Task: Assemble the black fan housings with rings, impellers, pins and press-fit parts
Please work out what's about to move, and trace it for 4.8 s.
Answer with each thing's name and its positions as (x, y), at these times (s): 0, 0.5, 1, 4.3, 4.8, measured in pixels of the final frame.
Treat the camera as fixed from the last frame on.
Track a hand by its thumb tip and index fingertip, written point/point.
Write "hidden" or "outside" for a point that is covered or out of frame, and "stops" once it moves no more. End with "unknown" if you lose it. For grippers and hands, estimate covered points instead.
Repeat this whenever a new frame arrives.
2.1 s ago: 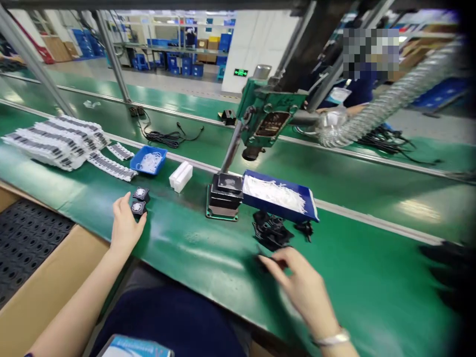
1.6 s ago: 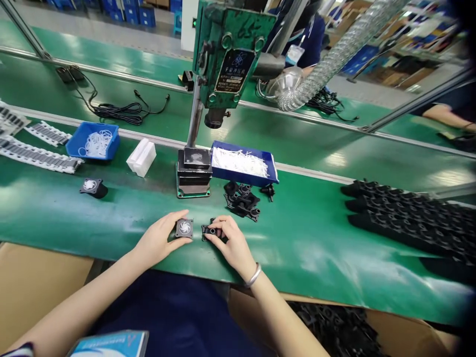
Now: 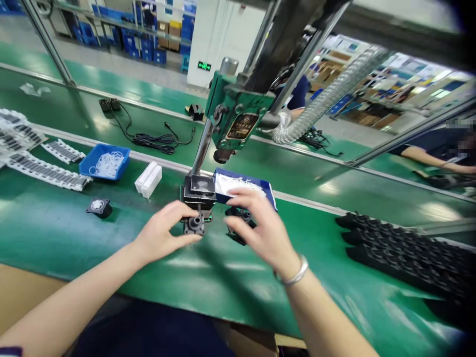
black fan housing with white impeller: (193, 228) (207, 175) (206, 176) hidden hidden
black plastic cover with nozzle: (196, 223) (209, 168) (210, 169) hidden hidden
press lever with red knob: (311, 52) (374, 69) outside (305, 63) (305, 63)
left hand: (199, 235)/(198, 218) (216, 180)/(210, 166) (216, 181)/(209, 166) (218, 138)/(212, 143) (216, 132)/(208, 139)

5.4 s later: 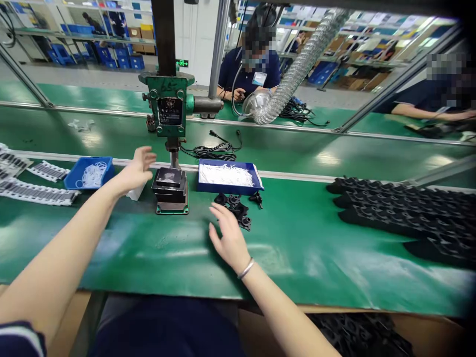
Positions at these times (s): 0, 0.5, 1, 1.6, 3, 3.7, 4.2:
black plastic cover with nozzle: hidden (233, 216) (232, 218) (228, 218) (229, 218) (218, 239) (215, 245)
left hand: (157, 172)/(157, 150) (172, 199)/(165, 178) (172, 199)/(166, 178) (171, 198)/(166, 178) (174, 195)/(164, 170) (172, 187)/(171, 169) (119, 218)/(110, 186)
right hand: (213, 224)/(208, 207) (229, 216)/(230, 208) (229, 217)/(229, 212) (225, 219)/(224, 214) (227, 218)/(225, 213) (215, 242)/(213, 234) (216, 248)/(215, 238)

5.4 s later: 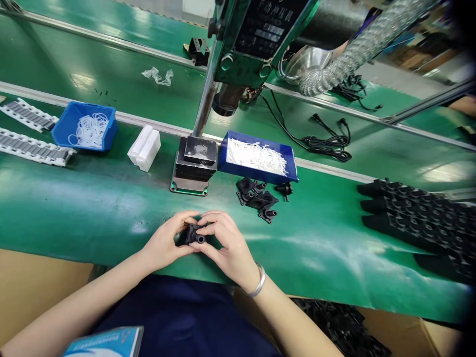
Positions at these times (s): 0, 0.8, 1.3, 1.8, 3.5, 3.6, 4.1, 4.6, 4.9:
black fan housing with white impeller: (185, 236) (189, 209) (197, 137) (197, 137) (451, 258) hidden hidden hidden hidden
black plastic cover with nozzle: (197, 236) (192, 203) (200, 129) (202, 129) (458, 254) hidden hidden hidden hidden
left hand: (198, 245)/(198, 216) (197, 219)/(196, 193) (213, 146)/(204, 124) (213, 145)/(202, 123) (267, 254)/(282, 247) (270, 256)/(280, 249) (268, 256)/(277, 243) (264, 261)/(273, 250) (265, 259)/(274, 250)
right hand: (193, 243)/(198, 236) (237, 202)/(242, 182) unknown

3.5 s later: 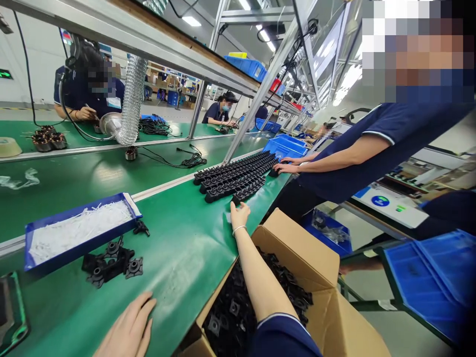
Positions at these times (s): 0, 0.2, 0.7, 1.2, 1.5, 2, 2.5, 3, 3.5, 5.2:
handful of black plastic covers: hidden hidden hidden hidden (206, 315) (208, 323) (232, 334) (205, 260) (129, 259) hidden
left hand: (148, 323)/(157, 298) (148, 323)/(156, 302) (141, 332)/(145, 303) (139, 343)/(145, 315) (140, 340)/(146, 314) (140, 344)/(145, 322) (138, 346)/(145, 323) (146, 318)/(117, 285) (131, 290)/(94, 262) (137, 275)/(108, 254)
right hand: (232, 201)/(237, 199) (223, 217)/(227, 215) (225, 327)/(229, 320) unknown

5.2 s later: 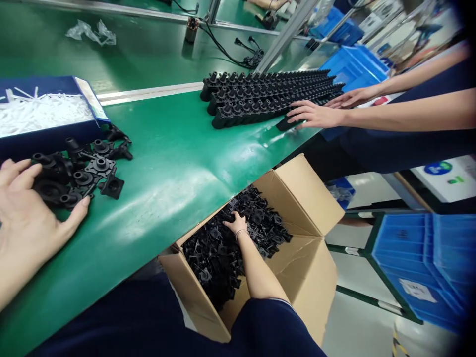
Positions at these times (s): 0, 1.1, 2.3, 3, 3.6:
handful of black plastic covers: (231, 217) (221, 227) (233, 245) (101, 175) (110, 177)
left hand: (89, 198)/(40, 167) (91, 205)/(43, 164) (83, 205)/(40, 168) (106, 213)/(15, 169) (99, 211)/(7, 172)
right hand: (230, 214)/(234, 213) (219, 228)/(223, 225) (236, 224)/(235, 224) (86, 178)/(91, 152) (98, 165)/(120, 142)

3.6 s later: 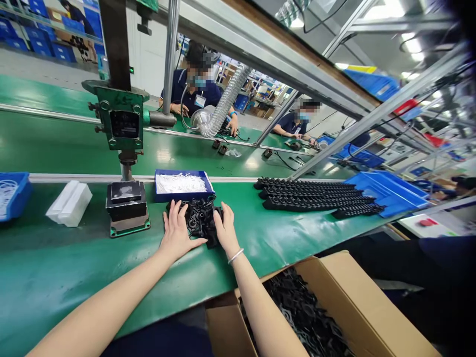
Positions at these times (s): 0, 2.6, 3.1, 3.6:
right hand: (216, 212)/(221, 202) (72, 314)/(69, 313) unknown

